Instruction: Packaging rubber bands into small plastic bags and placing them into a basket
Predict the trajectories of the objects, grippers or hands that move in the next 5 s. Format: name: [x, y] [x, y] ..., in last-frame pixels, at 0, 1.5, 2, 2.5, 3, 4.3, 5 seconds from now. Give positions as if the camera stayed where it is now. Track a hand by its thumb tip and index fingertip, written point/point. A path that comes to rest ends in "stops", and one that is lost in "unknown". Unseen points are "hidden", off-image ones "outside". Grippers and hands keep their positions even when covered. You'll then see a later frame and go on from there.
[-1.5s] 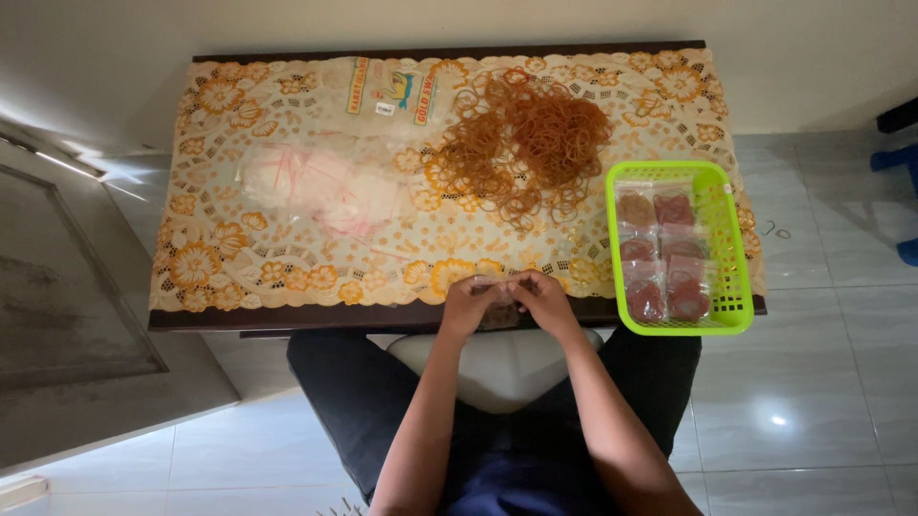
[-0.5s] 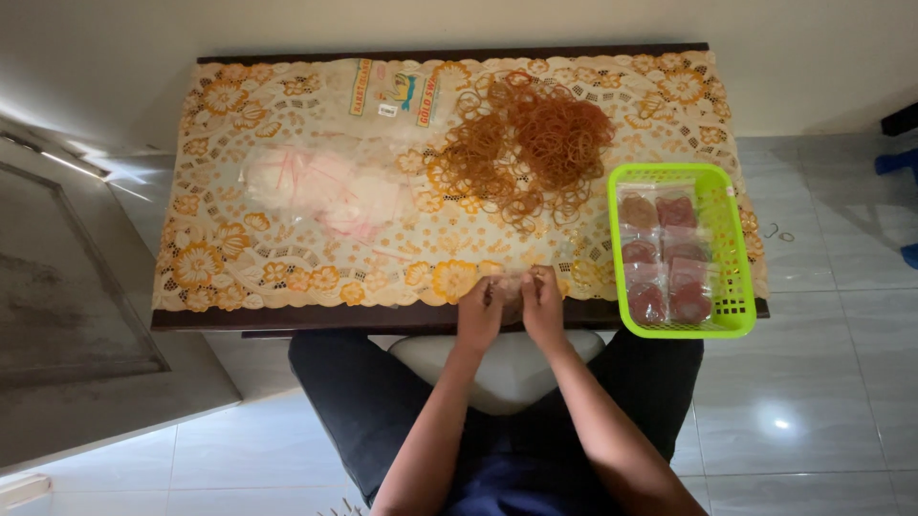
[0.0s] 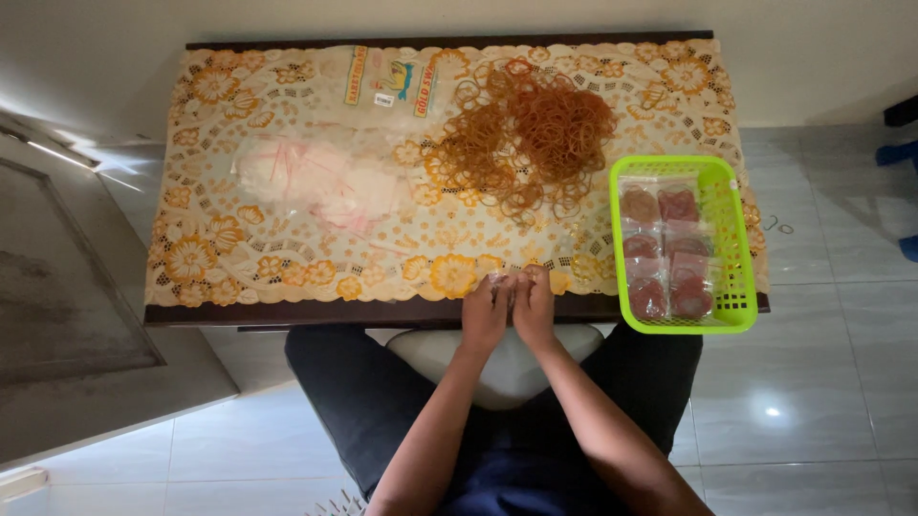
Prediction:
small plastic bag filled with rubber bands: [506, 287] [487, 287] [498, 287] [505, 275] [511, 277] [692, 181] [697, 174]
left hand: [509, 283]/[507, 280] [463, 269]/[477, 285] [492, 273]/[490, 273] [487, 275]/[488, 268] [504, 275]/[498, 268] [667, 215]/[683, 197] [667, 216]/[692, 181]
right hand: [527, 273]/[524, 273] [508, 277]/[505, 271] [513, 273]/[510, 267] [523, 266]/[520, 260] [523, 267]/[525, 257] [695, 221]/[696, 189] [659, 215]/[682, 188]

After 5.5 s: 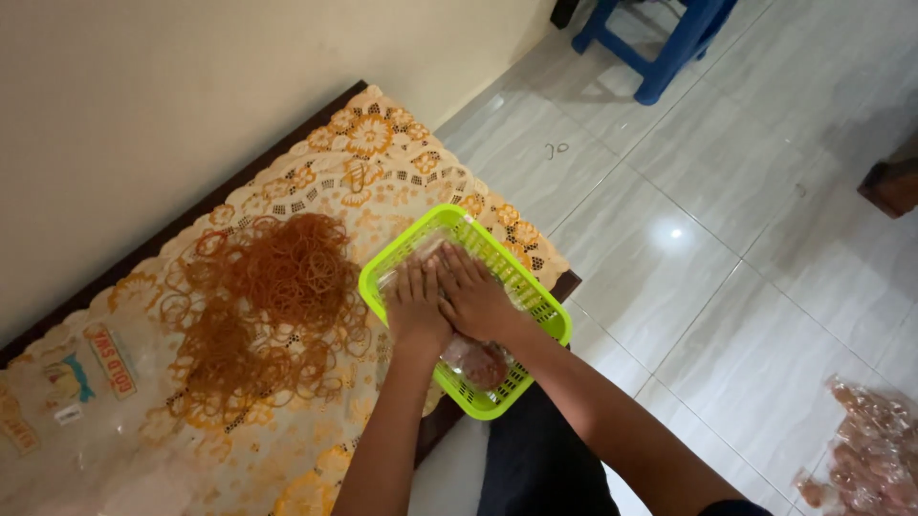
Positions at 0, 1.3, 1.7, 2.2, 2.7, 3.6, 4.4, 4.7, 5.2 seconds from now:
left hand: [439, 302]/[432, 264] [452, 316]/[431, 259] [462, 317]/[433, 259] [448, 297]/[430, 251] [451, 304]/[434, 259] [447, 299]/[437, 275] outside outside outside
right hand: [437, 302]/[433, 261] [445, 285]/[438, 245] [441, 285]/[440, 242] [441, 285]/[438, 245] [442, 288]/[438, 250] [444, 280]/[436, 266] [206, 492]/[184, 461] outside outside

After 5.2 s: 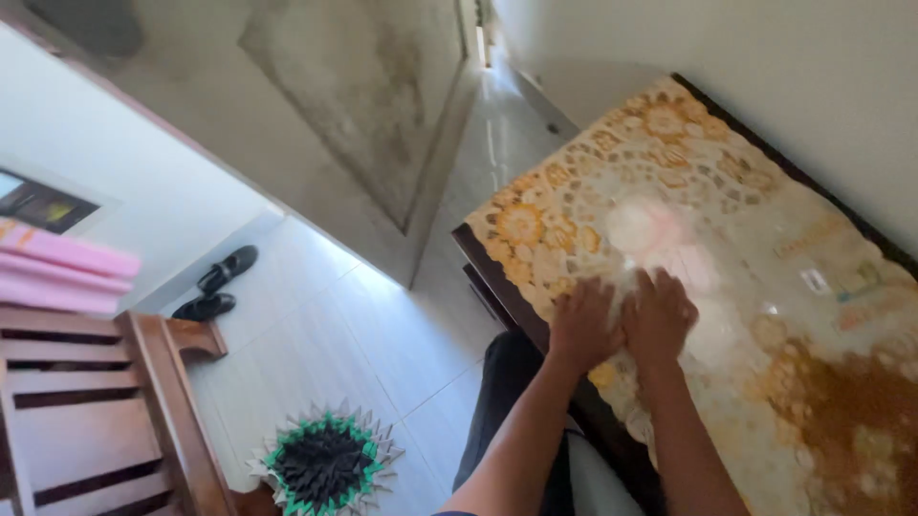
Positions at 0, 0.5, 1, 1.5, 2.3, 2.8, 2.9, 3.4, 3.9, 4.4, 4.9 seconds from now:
small empty clear plastic bag: hidden hidden hidden hidden [617, 307] [623, 299] [625, 297] [632, 299] [668, 317] [780, 445] [811, 501]
left hand: [618, 321]/[609, 287] [619, 318]/[609, 287] [621, 322]/[614, 288] [621, 318]/[610, 272] [623, 316]/[605, 288] [615, 308]/[602, 298] [610, 306]/[600, 297] [616, 307]/[602, 295] [606, 310]/[602, 303] [620, 325]/[610, 300] outside
right hand: [630, 296]/[639, 269] [625, 295]/[630, 292] [629, 294]/[637, 298] [636, 297]/[656, 269] [626, 303]/[625, 299] [640, 298]/[626, 293] [643, 299]/[630, 293] [647, 289]/[647, 295] [679, 298]/[679, 307] [817, 449]/[805, 447] outside

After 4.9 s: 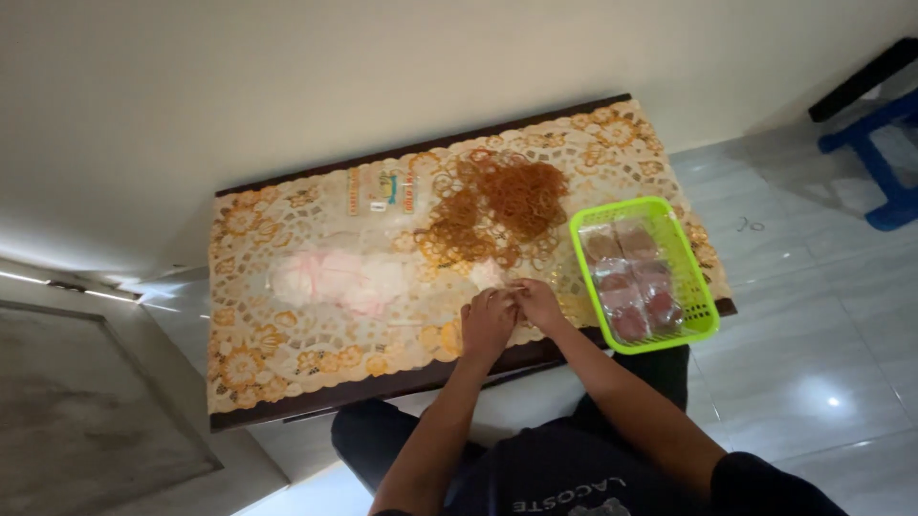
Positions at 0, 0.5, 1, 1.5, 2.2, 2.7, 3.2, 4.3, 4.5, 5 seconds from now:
small empty clear plastic bag: [489, 278] [512, 321] [500, 312] [497, 312] [501, 327] [508, 322] [513, 309] [503, 310] stops
left hand: [515, 309]/[505, 295] [513, 316]/[512, 307] [496, 295]/[493, 292] [493, 297]/[492, 298] [497, 306]/[494, 307] [507, 305]/[499, 309] [506, 300]/[508, 307] [500, 321]/[493, 323] [500, 317]/[492, 317] [485, 315]/[476, 307]
right hand: [509, 294]/[504, 286] [508, 309]/[506, 301] [497, 309]/[499, 288] [499, 301]/[497, 295] [504, 312]/[502, 322] [514, 304]/[507, 302] [518, 292]/[522, 285] [514, 306]/[509, 297] [511, 305]/[511, 291] [509, 297]/[508, 296]

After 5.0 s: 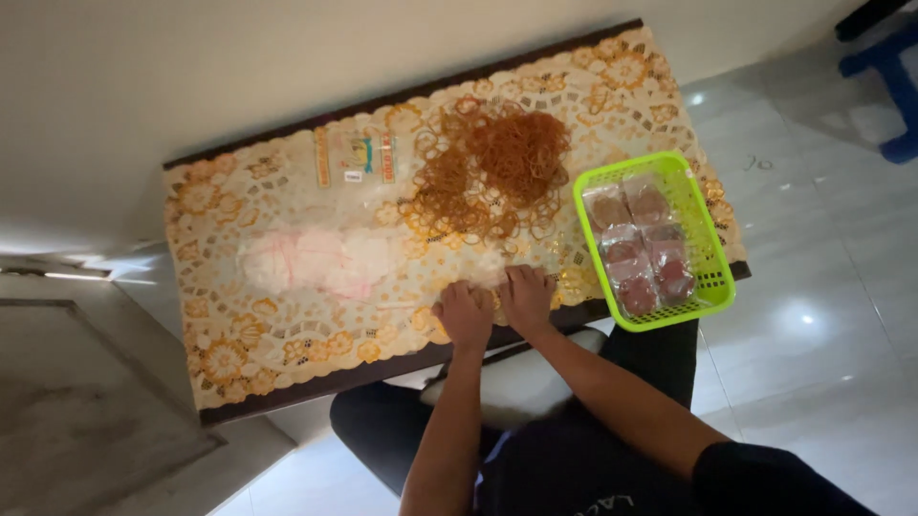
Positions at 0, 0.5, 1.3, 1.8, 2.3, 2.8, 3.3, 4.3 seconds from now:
left hand: [480, 295]/[470, 288] [483, 290]/[474, 290] [480, 287]/[471, 292] [481, 293]/[471, 293] [475, 309]/[468, 289] [482, 305]/[475, 304] [482, 310]/[475, 307] [492, 324]/[493, 291]
right hand: [506, 277]/[504, 274] [498, 276]/[507, 271] [496, 291]/[504, 286] [502, 286]/[506, 277] [495, 297]/[498, 292] [501, 295]/[506, 298] [502, 296]/[501, 287] [499, 295]/[495, 296]

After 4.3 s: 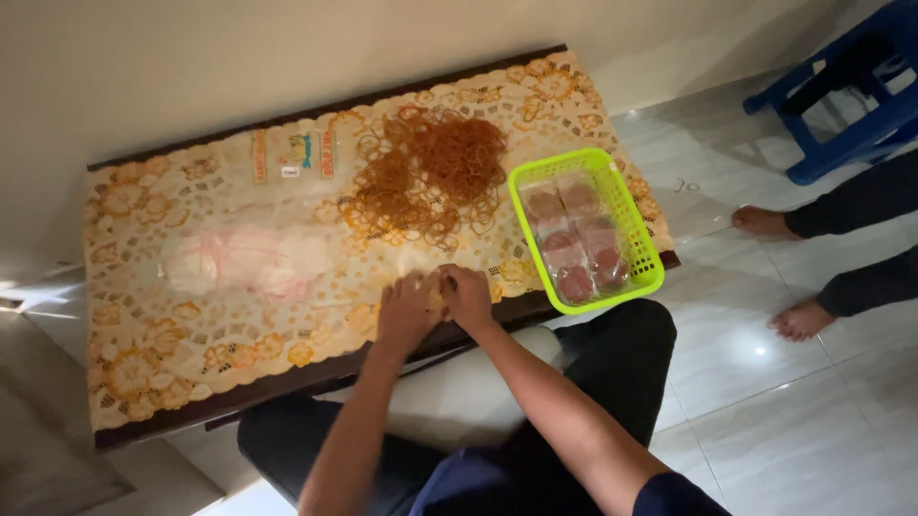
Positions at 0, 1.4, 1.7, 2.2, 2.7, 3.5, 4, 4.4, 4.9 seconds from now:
small empty clear plastic bag: [435, 287] [438, 275] [440, 273] [440, 273] [441, 272] [441, 268] [431, 246] [392, 280] [394, 291]
left hand: [436, 306]/[435, 272] [421, 292]/[446, 260] [429, 281]/[448, 258] [429, 285]/[451, 256] [432, 287]/[452, 255] [436, 282]/[450, 256] [450, 255]/[434, 221] [365, 261]/[393, 247] [367, 267]/[400, 250]
right hand: [441, 274]/[437, 275] [441, 272]/[447, 289] [440, 277]/[449, 287] [444, 270]/[448, 287] [445, 271]/[448, 286] [442, 277]/[450, 282] [468, 259]/[452, 257] [460, 259]/[446, 257] [446, 255]/[445, 256]

